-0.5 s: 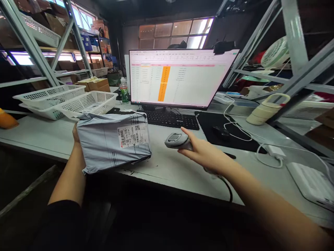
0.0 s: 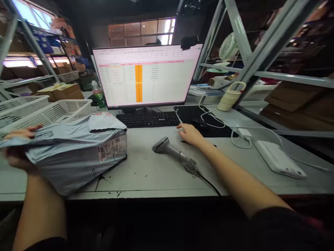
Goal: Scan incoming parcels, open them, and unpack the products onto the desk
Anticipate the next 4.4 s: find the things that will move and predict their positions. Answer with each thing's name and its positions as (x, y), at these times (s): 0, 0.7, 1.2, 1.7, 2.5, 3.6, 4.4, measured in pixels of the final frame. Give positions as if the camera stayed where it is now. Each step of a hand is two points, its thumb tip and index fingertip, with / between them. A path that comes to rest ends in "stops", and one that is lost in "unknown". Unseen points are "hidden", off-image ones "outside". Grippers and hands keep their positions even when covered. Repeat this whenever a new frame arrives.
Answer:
gray plastic mailer bag: hidden (84, 149) (87, 149) (91, 149) (103, 163) (112, 155) (117, 161)
black utility knife: (212, 146) (212, 146) (212, 146) (191, 149) (143, 154) (129, 148) (187, 134)
right hand: (179, 131)/(176, 130) (169, 126)/(166, 125) (193, 144)/(184, 138) unknown

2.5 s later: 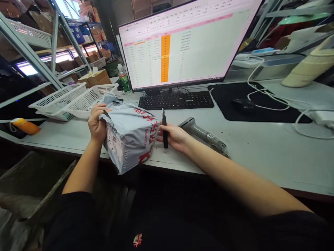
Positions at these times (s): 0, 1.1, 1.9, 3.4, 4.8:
gray plastic mailer bag: (129, 134) (137, 127) (141, 131) (139, 137) (114, 117)
black utility knife: (165, 130) (155, 113) (220, 111) (248, 135) (248, 135)
left hand: (104, 115)/(111, 115) (125, 115)/(122, 123) (129, 125)/(119, 135) (147, 121)/(148, 109) (114, 111)/(122, 98)
right hand: (159, 127)/(157, 123) (170, 118)/(157, 111) (219, 113)/(213, 110) (141, 133)/(144, 131) (158, 123)/(147, 111)

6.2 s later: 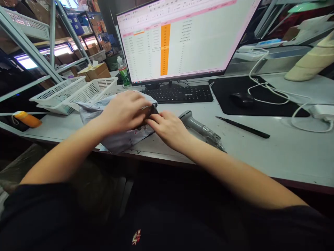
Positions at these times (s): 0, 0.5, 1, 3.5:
gray plastic mailer bag: (117, 125) (118, 114) (120, 115) (115, 111)
taped brown cardboard box: (148, 113) (136, 128) (136, 128) (130, 132)
left hand: (143, 118)/(147, 107) (120, 144)/(122, 148) (108, 146)/(110, 143) (83, 111)/(86, 114)
right hand: (153, 125)/(146, 122) (166, 123)/(163, 126) (161, 128)/(160, 124) (134, 105)/(135, 88)

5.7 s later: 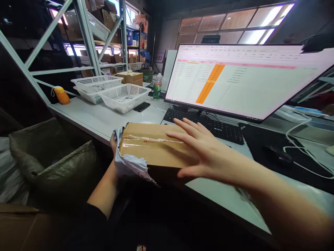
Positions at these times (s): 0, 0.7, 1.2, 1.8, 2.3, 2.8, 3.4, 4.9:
gray plastic mailer bag: hidden (129, 167) (23, 121) hidden hidden hidden hidden hidden
taped brown cardboard box: (157, 150) (160, 155) (162, 159) (162, 146) (155, 137) (157, 134) (161, 135) (160, 134)
black utility knife: (261, 177) (261, 177) (261, 177) (261, 177) (261, 177) (261, 177) (218, 154) (205, 158)

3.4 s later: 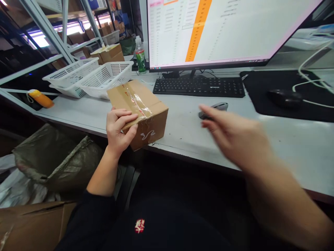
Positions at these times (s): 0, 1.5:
black utility knife: (205, 116) (180, 122)
right hand: (205, 121)/(197, 107) (155, 122)/(148, 120)

